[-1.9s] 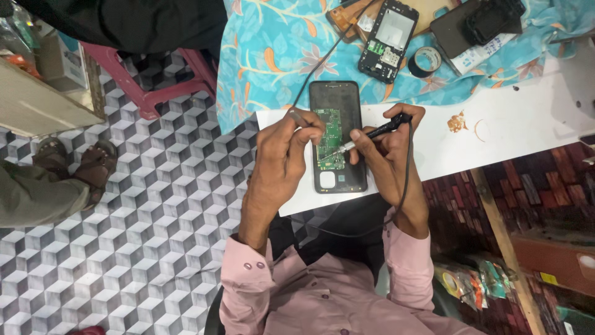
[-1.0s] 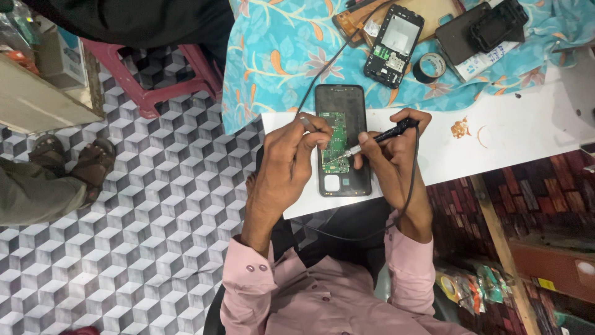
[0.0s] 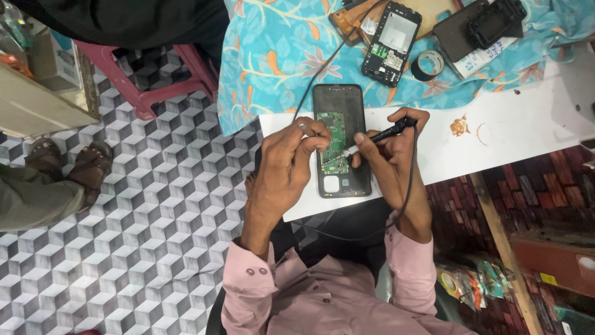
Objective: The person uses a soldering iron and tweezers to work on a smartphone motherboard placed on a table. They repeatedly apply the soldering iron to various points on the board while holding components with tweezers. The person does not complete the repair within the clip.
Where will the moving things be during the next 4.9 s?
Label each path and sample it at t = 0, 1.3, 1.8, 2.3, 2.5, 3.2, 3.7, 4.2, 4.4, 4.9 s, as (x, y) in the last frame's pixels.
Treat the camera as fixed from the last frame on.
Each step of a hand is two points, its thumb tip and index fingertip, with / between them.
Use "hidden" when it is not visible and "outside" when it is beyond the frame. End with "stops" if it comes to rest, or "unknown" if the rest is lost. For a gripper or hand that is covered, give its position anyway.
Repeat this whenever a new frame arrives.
metal tweezers: (310, 134) (318, 125) (358, 160) (411, 207) (438, 230) (305, 116) (306, 115) (312, 127) (312, 122) (307, 125)
left hand: (322, 135)/(323, 135) (323, 123)/(328, 125) outside unknown
right hand: (360, 137)/(390, 120) (363, 133)/(391, 118) (351, 140)/(379, 122) (372, 129)/(403, 110) (369, 133)/(398, 115) (365, 131)/(395, 115) (365, 130)/(393, 117) (364, 134)/(393, 117) stops

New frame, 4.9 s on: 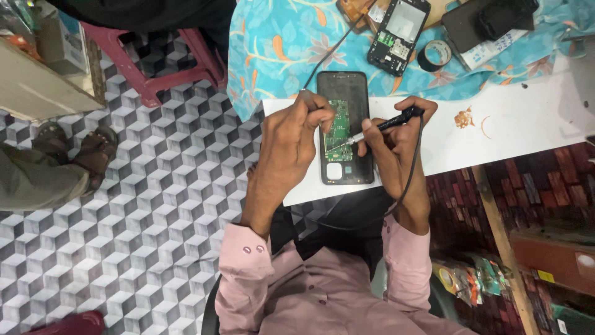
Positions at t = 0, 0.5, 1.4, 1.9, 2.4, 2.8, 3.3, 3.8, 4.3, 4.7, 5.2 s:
metal tweezers: (313, 108) (315, 108) (319, 108) (317, 107) (316, 104) (315, 104) (301, 105) (306, 106) (309, 105) stops

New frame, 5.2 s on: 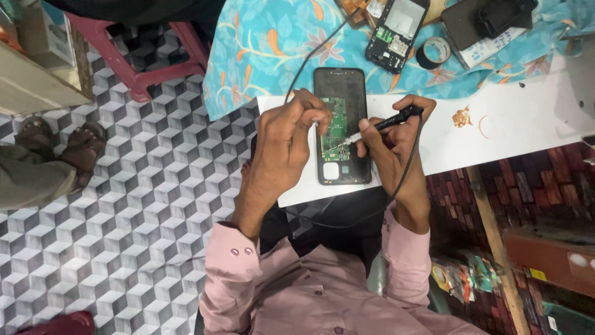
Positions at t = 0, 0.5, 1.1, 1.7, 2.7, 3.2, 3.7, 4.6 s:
black corded soldering iron: (377, 128) (378, 129) (379, 129) (376, 126) (376, 128) (385, 126) (391, 126) (390, 127)
right hand: (364, 123)/(397, 108) (366, 123)/(398, 108) (366, 123)/(399, 108) (364, 122)/(396, 107) (365, 124)/(397, 109) (372, 121)/(405, 107) (380, 120)/(410, 108) (380, 119)/(413, 108)

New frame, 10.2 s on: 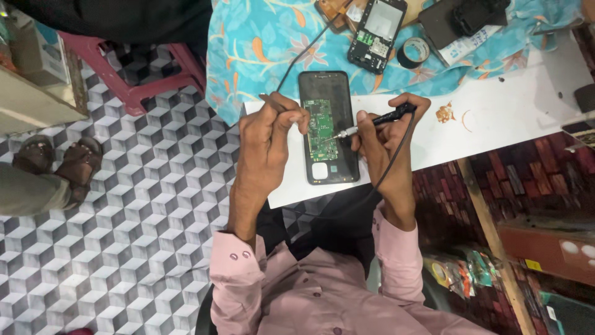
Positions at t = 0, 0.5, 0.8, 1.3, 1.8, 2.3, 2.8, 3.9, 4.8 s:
black corded soldering iron: (372, 122) (373, 123) (374, 122) (369, 125) (406, 136) (368, 131) stops
right hand: (361, 113)/(391, 102) (363, 116)/(392, 103) (363, 115)/(391, 103) (355, 117)/(390, 105) (395, 124)/(430, 123) (355, 120)/(387, 116) stops

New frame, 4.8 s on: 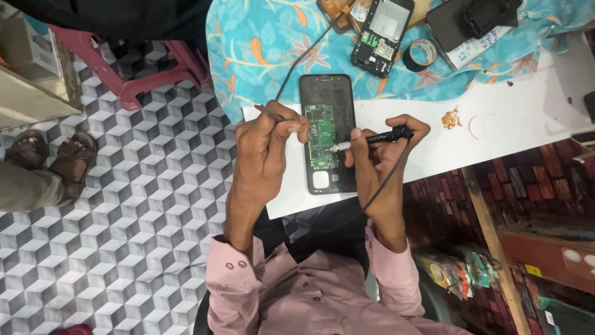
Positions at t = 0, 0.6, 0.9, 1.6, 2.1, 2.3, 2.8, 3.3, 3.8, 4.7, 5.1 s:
metal tweezers: (277, 117) (277, 116) (276, 118) (277, 117) (279, 114) (282, 114) (286, 117) (287, 120) (285, 118) (299, 109) (288, 104)
left hand: (295, 118)/(298, 126) (293, 119)/(297, 127) (292, 118)/(296, 126) (293, 115)/(297, 125) (294, 112)/(298, 124) (296, 115)/(300, 125) (300, 114)/(303, 125) (302, 118)/(304, 127) (299, 117)/(300, 125) (308, 113)/(311, 118) (301, 105)/(306, 117)
right hand: (356, 132)/(388, 125) (355, 135)/(387, 126) (357, 134)/(388, 126) (351, 138)/(361, 148) (354, 137)/(365, 139) (352, 135)/(362, 143) (358, 131)/(388, 119) (362, 133)/(389, 126) stops

